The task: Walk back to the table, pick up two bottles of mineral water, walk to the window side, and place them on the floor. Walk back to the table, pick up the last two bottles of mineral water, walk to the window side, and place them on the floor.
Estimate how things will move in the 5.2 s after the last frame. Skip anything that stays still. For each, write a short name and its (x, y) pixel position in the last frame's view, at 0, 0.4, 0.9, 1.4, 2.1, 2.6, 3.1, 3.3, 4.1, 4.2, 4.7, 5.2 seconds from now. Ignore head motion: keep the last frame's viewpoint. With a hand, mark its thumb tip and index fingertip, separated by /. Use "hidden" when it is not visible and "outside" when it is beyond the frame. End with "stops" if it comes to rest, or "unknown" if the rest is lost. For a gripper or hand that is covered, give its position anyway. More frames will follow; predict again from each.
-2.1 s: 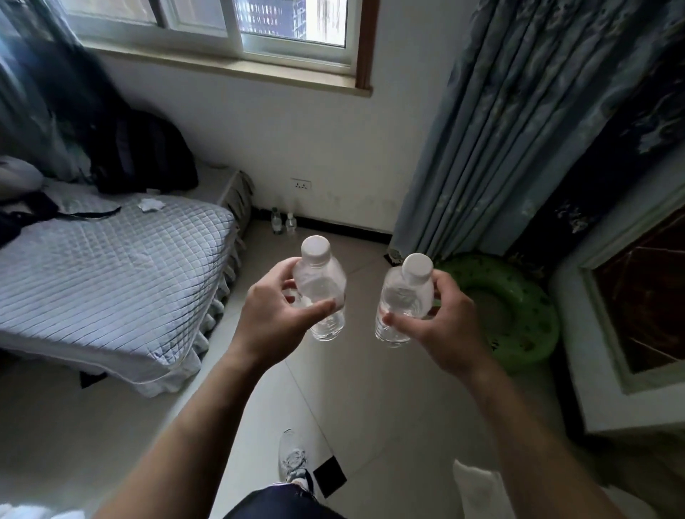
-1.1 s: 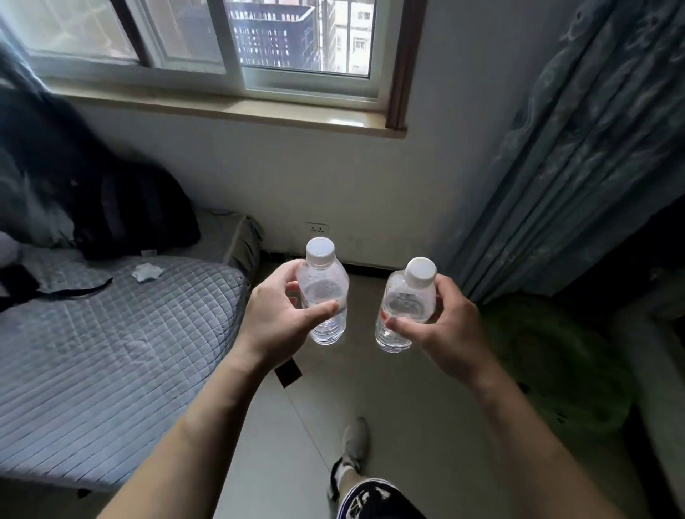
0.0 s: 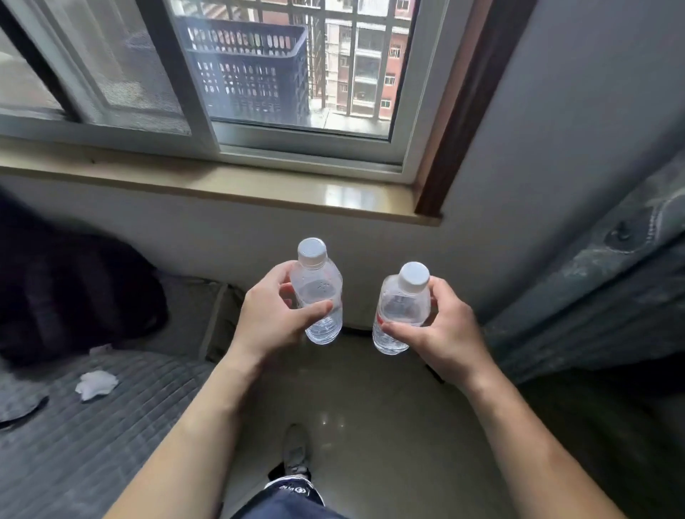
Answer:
clear water bottle with white cap: (317, 291) (289, 229) (307, 242) (328, 300) (332, 331) (332, 337) stops
clear water bottle with white cap: (401, 308) (349, 244) (348, 259) (353, 308) (350, 337) (349, 343) stops
left hand: (330, 305)/(315, 269) (296, 238)/(288, 212) (312, 249)/(306, 227) (332, 308)/(328, 290) (337, 337)/(333, 323) (335, 344)/(331, 330) (337, 343)/(332, 332) (337, 343)/(332, 331) (337, 332)/(332, 320) (337, 329)/(332, 317) (326, 306)/(321, 290) (311, 256)/(307, 239)
right hand: (384, 329)/(405, 287) (332, 255)/(354, 226) (336, 267)/(350, 245) (343, 315)/(353, 298) (343, 344)/(348, 333) (342, 350)/(349, 337) (343, 353)/(350, 340) (344, 354)/(349, 341) (341, 345)/(347, 325) (340, 341)/(345, 323) (336, 311)/(343, 293) (345, 269)/(352, 248)

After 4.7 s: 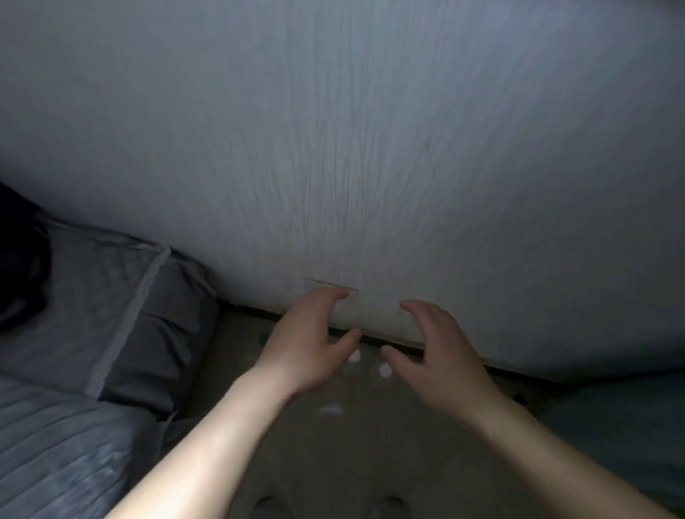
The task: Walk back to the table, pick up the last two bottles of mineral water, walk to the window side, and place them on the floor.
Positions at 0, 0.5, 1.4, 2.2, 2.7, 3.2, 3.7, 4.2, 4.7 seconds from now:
left hand: (357, 329)/(345, 288) (344, 129)/(325, 57) unknown
right hand: (382, 346)/(398, 300) (568, 232)/(568, 123) unknown

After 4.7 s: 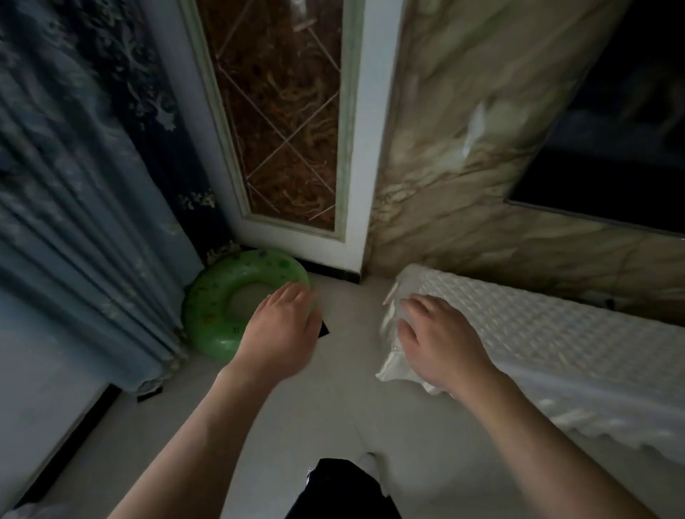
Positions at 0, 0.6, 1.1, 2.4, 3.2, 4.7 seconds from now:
left hand: (312, 309)/(310, 299) (428, 247)/(415, 245) (569, 274)/(544, 261) outside outside outside
right hand: (402, 320)/(403, 310) (485, 271)/(485, 262) (638, 299)/(626, 284) outside outside outside

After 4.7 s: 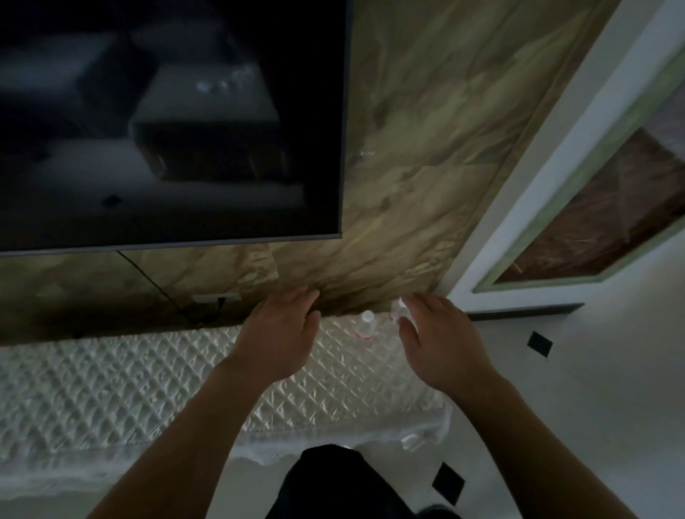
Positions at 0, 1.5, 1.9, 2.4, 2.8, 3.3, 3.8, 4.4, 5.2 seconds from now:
clear water bottle with white cap: (366, 325) (366, 325) (366, 325) (366, 325) (366, 325) (365, 324) (370, 301) (396, 261) (450, 290)
clear water bottle with white cap: (400, 311) (400, 311) (400, 311) (400, 311) (400, 311) (402, 308) (411, 288) (452, 237) (503, 247)
left hand: (317, 309)/(316, 288) (408, 288)/(391, 276) (382, 304)/(368, 293) (377, 323)/(350, 311) (379, 328)/(349, 314) (377, 327)/(357, 315) (384, 305)/(361, 292) (416, 265)/(383, 246) (478, 287)/(432, 270)
right hand: (402, 319)/(403, 308) (471, 263)/(471, 268) (439, 285)/(431, 285) (407, 312)/(404, 293) (398, 322)/(398, 295) (398, 319)/(399, 300) (406, 300)/(407, 281) (449, 248)/(446, 223) (503, 261)/(488, 223)

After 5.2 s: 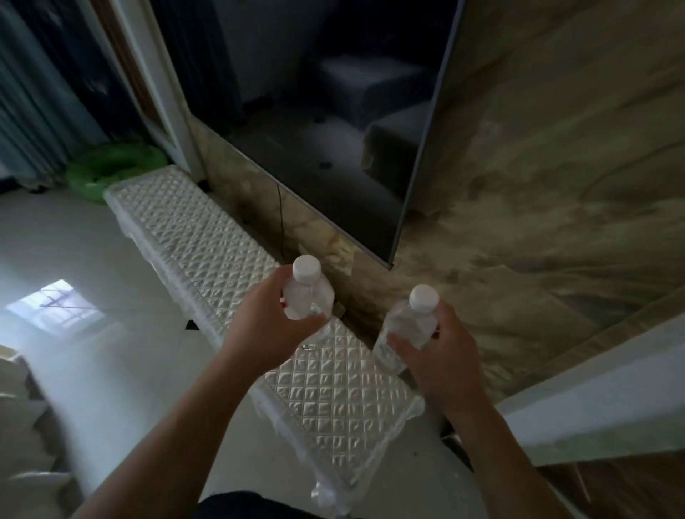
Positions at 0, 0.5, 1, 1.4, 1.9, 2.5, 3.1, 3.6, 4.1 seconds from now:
clear water bottle with white cap: (309, 297) (182, 308) (11, 286) outside outside outside outside outside outside
clear water bottle with white cap: (407, 327) (283, 315) (104, 285) (38, 250) (15, 173) outside outside outside outside
left hand: (331, 316)/(306, 270) (209, 323)/(190, 281) (45, 302)/(30, 254) outside outside outside outside outside outside
right hand: (389, 333)/(415, 300) (268, 320)/(298, 285) (88, 298)/(126, 260) (25, 262)/(57, 225) (7, 188)/(22, 159) outside outside outside outside

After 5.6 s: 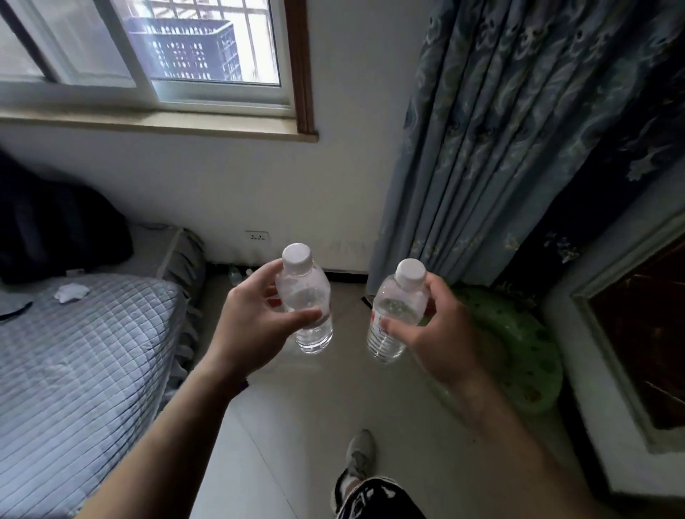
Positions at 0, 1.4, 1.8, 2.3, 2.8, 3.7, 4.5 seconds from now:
clear water bottle with white cap: (306, 299) (284, 133) (288, 153) (301, 217) (307, 254) (312, 279) (310, 280)
clear water bottle with white cap: (397, 310) (323, 144) (322, 162) (324, 222) (326, 259) (327, 281) (327, 282)
left hand: (322, 316)/(301, 264) (290, 141)/(286, 119) (294, 160)/(289, 144) (307, 221)/(302, 209) (310, 261)/(309, 248) (314, 285)/(313, 272) (312, 287)/(312, 272)
right hand: (379, 324)/(403, 280) (314, 151)/(326, 133) (316, 169)/(323, 152) (318, 225)/(324, 215) (321, 264)/(325, 253) (322, 286)/(325, 275) (324, 287)/(326, 276)

